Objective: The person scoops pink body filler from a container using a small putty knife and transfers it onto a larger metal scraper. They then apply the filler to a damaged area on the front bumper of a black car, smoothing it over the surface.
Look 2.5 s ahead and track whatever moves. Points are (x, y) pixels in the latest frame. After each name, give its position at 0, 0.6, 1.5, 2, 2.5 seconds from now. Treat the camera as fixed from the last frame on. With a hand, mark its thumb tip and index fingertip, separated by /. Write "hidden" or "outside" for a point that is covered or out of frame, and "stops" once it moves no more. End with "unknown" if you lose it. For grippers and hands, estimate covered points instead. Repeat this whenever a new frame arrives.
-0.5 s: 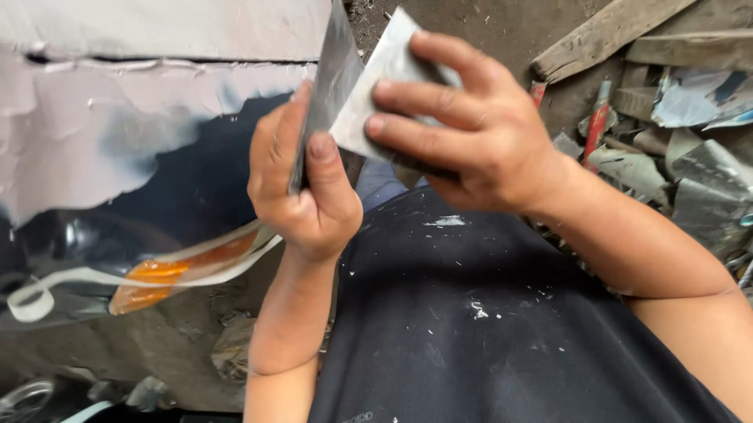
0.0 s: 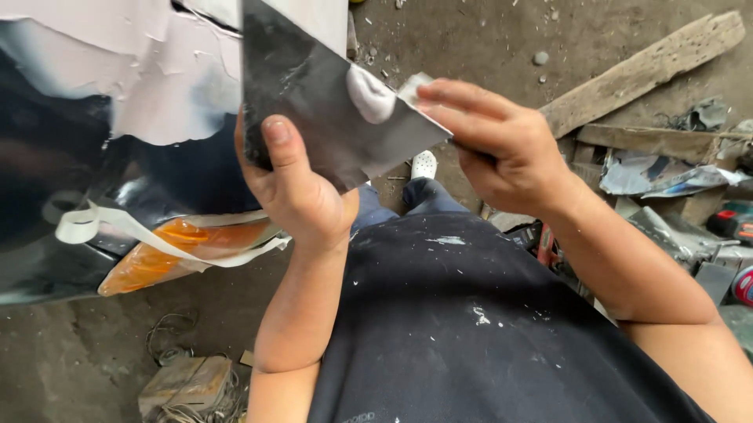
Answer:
large metal scraper: (324, 103) (236, 191) (279, 188) (269, 192) (250, 194)
small metal putty knife: (416, 92) (387, 131) (356, 128) (349, 113) (359, 109)
left hand: (276, 121)/(267, 76) (220, 221)/(166, 183) (293, 173)/(293, 191) (277, 180)/(254, 193) (230, 220)/(207, 189)
right hand: (473, 133)/(431, 98) (398, 131)/(384, 111) (364, 132)/(353, 112) (348, 112)/(341, 109) (367, 117)/(353, 104)

